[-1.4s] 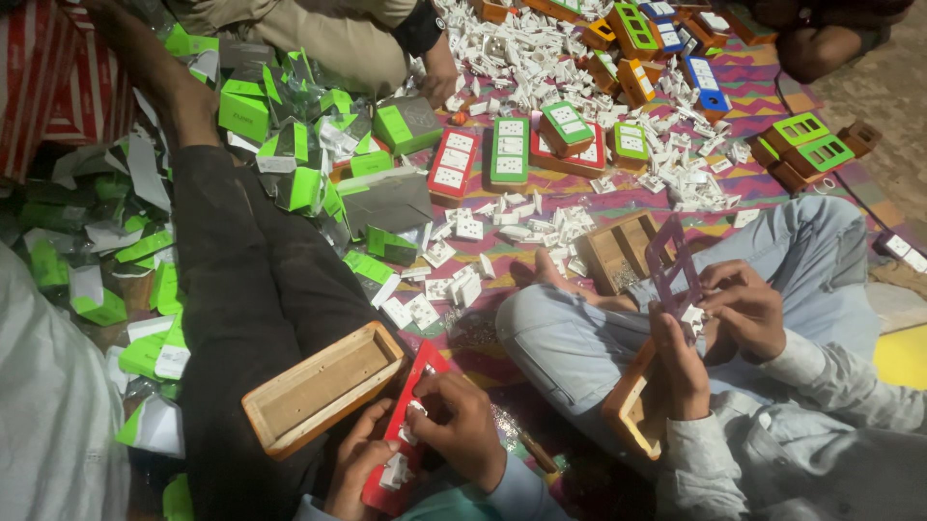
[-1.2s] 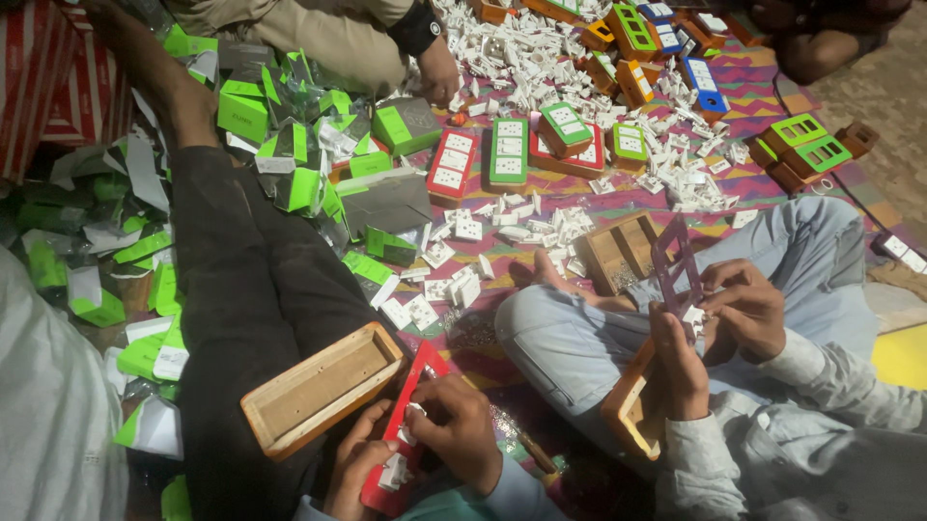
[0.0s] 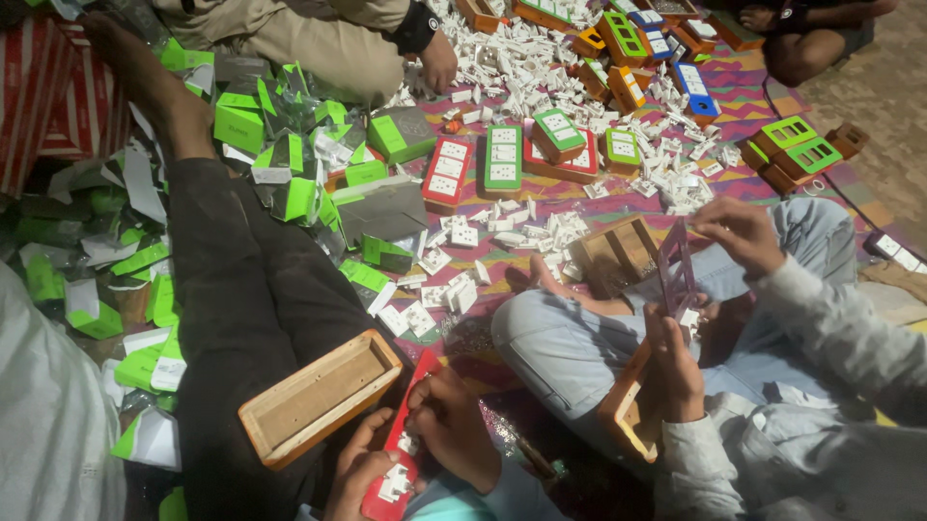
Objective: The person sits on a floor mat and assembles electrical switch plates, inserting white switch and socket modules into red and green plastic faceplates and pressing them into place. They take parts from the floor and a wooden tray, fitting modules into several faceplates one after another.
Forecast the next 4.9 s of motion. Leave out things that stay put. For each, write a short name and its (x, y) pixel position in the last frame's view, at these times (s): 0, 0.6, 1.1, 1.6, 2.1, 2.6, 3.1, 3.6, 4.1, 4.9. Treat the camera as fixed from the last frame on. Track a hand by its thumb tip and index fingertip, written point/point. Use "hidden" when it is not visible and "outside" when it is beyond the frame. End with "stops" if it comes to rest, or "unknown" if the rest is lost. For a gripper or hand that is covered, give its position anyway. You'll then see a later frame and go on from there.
red plastic faceplate: (403, 437) (404, 437) (403, 440) (408, 440) (410, 436) (408, 436) (410, 436) (383, 431) (372, 458) (373, 464)
white socket module: (462, 295) (462, 295) (462, 295) (462, 295) (462, 295) (462, 295) (458, 301) (480, 296) (434, 423) (434, 445)
left hand: (389, 454)/(400, 416) (386, 450)/(396, 413) (387, 454)/(395, 416) (387, 458)/(398, 418) (388, 457)/(399, 416) (387, 459)/(397, 416) (389, 460)/(400, 417) (373, 497)/(379, 467) (352, 514)/(361, 492) (410, 480)/(393, 426)
right hand: (418, 413)/(417, 408) (412, 429)/(410, 414) (414, 429)/(416, 416) (432, 421)/(428, 415) (597, 337)/(593, 324) (673, 322)/(665, 299) (671, 318)/(666, 299) (465, 339)/(479, 282) (422, 473)/(388, 383) (449, 443)/(445, 404)

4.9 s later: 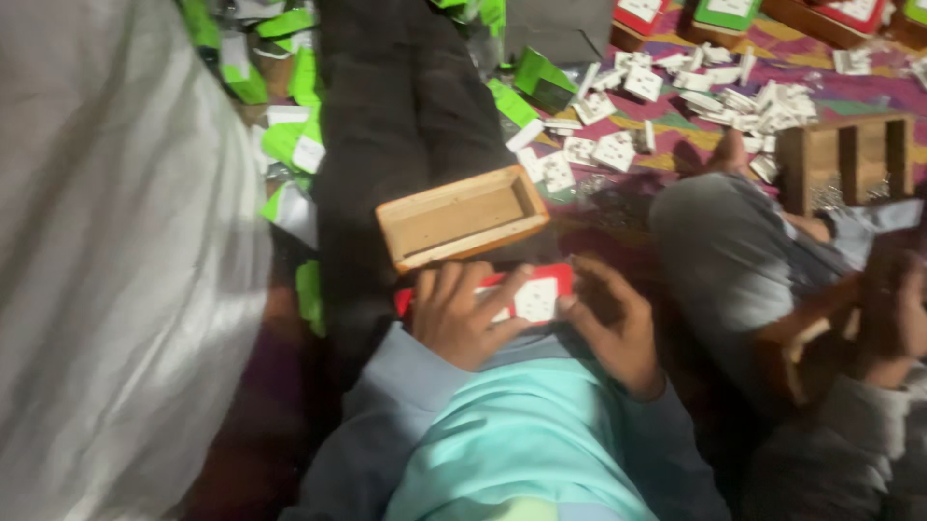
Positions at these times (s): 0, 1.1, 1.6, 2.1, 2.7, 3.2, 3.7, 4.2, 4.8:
right hand: (571, 305)/(576, 266) (588, 237)/(583, 235) (592, 213)/(589, 211) (596, 217)/(592, 214) (580, 215)/(577, 212) (580, 216)/(575, 212) (585, 210)/(582, 205) (586, 243)/(589, 231) (586, 273)/(597, 265)

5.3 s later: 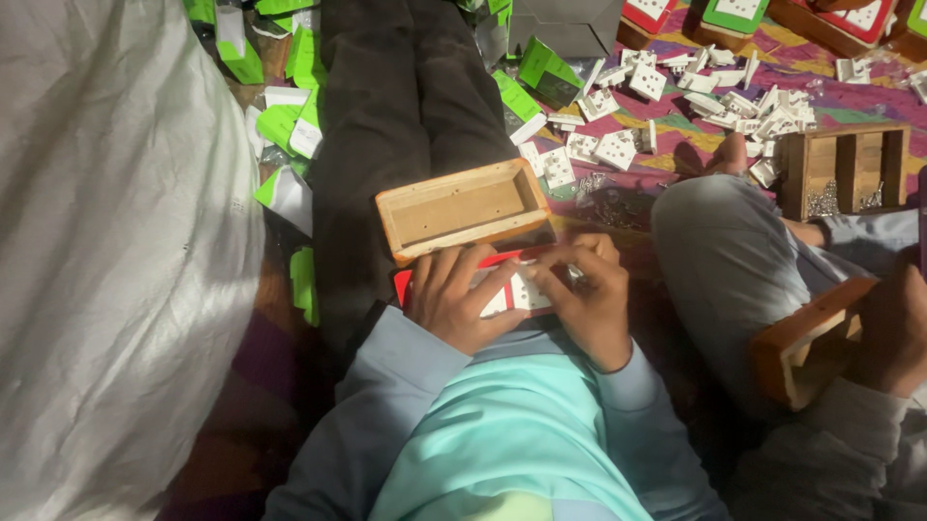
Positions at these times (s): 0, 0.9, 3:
red plastic faceplate: (482, 289) (483, 286) (521, 249)
white socket module: (530, 287) (528, 286) (519, 227)
left hand: (520, 313)/(513, 265) (518, 313)/(507, 266) outside
right hand: (532, 271)/(541, 261) (529, 274)/(534, 243) (712, 256)/(713, 238)

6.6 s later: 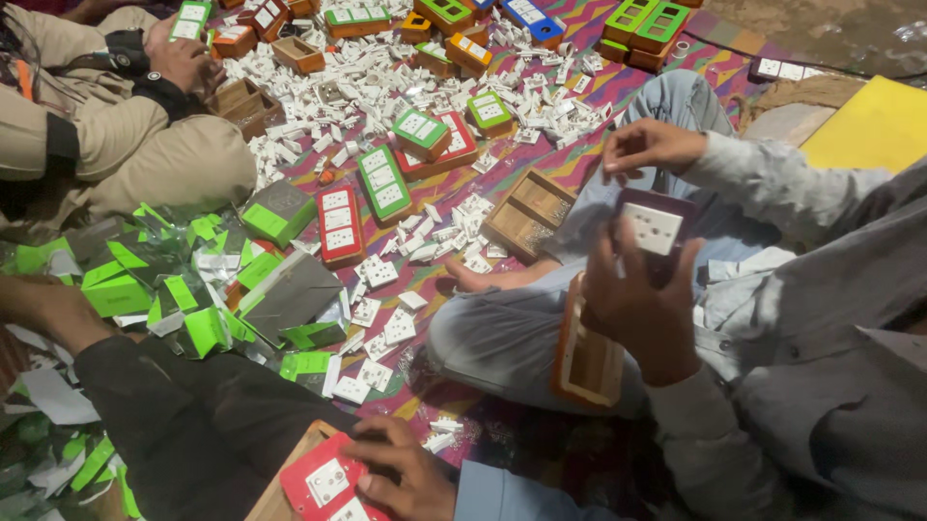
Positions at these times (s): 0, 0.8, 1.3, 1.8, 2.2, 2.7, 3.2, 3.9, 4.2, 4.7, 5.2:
red plastic faceplate: (339, 495) (337, 499) (332, 505) (361, 519) outside outside stops
white socket module: (327, 480) (323, 482) (317, 491) (338, 476) (323, 500) (343, 503) (340, 502) (338, 505) (337, 506) (341, 502) (346, 499)
right hand: (365, 484)/(354, 467) (374, 483)/(345, 466) (372, 477)/(341, 477) (398, 449)/(385, 449) (401, 374)/(395, 359) (389, 367)/(387, 356) (390, 365)/(390, 360) (380, 396)/(383, 397) (385, 395)/(385, 388) (378, 499)/(371, 492) (372, 516)/(361, 512)

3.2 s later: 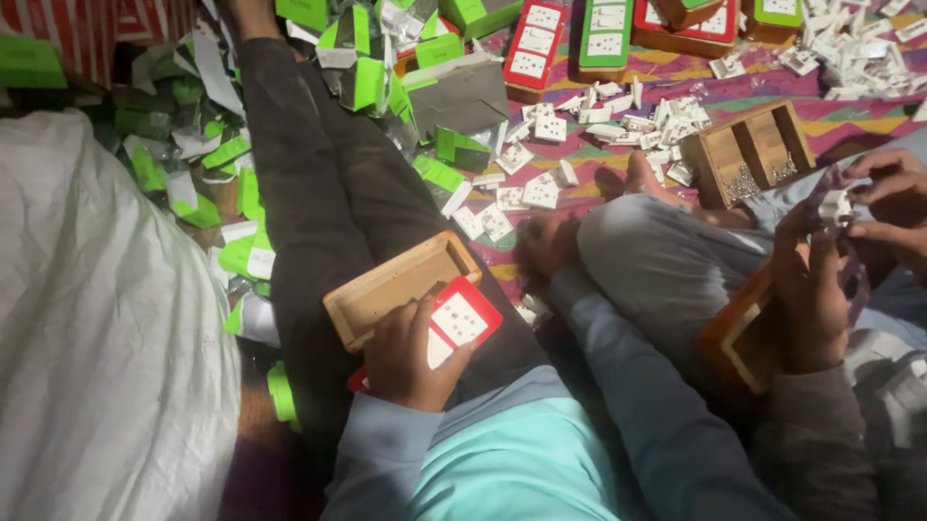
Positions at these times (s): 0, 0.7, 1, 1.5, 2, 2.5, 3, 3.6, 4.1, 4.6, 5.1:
red plastic faceplate: (430, 343) (430, 339) (429, 339) (430, 340) (434, 340) (437, 340) (438, 342) (450, 327) (417, 348) (463, 347) (501, 343)
white socket module: (459, 318) (462, 321) (461, 321) (462, 319) (468, 320) (471, 321) (474, 322) (470, 311) (412, 313) (465, 298) (523, 306)
left hand: (470, 346)/(431, 298) (470, 346)/(443, 309) (468, 345)/(443, 309) (471, 346)/(445, 309) (475, 346)/(450, 308) (473, 344)/(449, 308) (481, 345)/(457, 312) (465, 322)/(465, 324) (423, 353)/(399, 320) (447, 343)/(461, 305) (499, 359)/(498, 299)
right hand: (524, 225)/(526, 220) (497, 247)/(500, 249) (518, 250)/(520, 244) (494, 337)/(493, 328) (487, 348)/(483, 339) (496, 357)/(486, 340) (485, 338)/(492, 313) (486, 334)/(484, 305) (579, 334)/(563, 306) (566, 324)/(561, 319) (558, 328)/(563, 325)

